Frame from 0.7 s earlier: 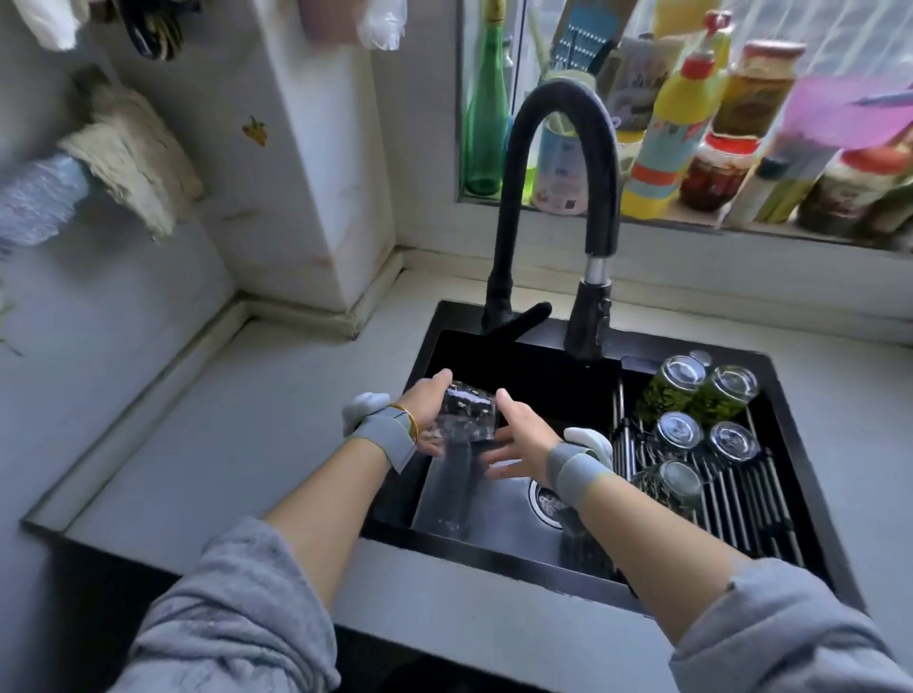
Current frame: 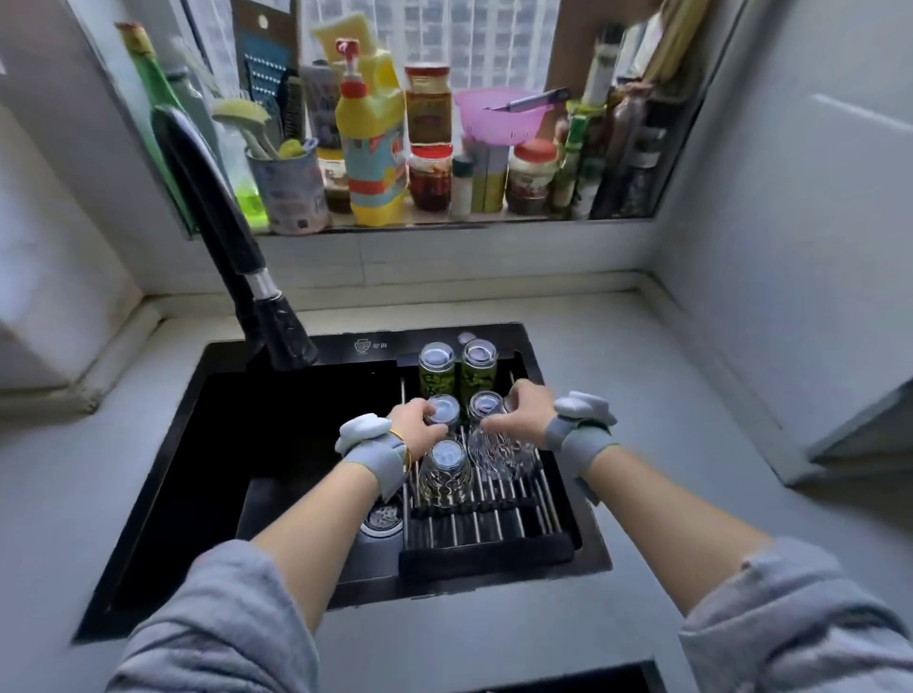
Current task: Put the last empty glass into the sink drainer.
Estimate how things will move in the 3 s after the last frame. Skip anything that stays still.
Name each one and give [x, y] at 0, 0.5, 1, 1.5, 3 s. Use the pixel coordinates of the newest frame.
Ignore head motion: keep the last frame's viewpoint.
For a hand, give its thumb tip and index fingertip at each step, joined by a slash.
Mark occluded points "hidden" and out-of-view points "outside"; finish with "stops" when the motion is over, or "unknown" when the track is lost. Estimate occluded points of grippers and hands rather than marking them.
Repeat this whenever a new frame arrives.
clear empty drinking glass: [501, 444] [497, 469] stops
left hand: [445, 428]/[430, 416] [457, 475]/[441, 435] [456, 470]/[439, 441] [446, 469]/[434, 437] [447, 459]/[431, 430]
right hand: [478, 423]/[509, 412] [485, 468]/[502, 435] [483, 470]/[501, 443] [477, 476]/[506, 444] [487, 465]/[509, 428]

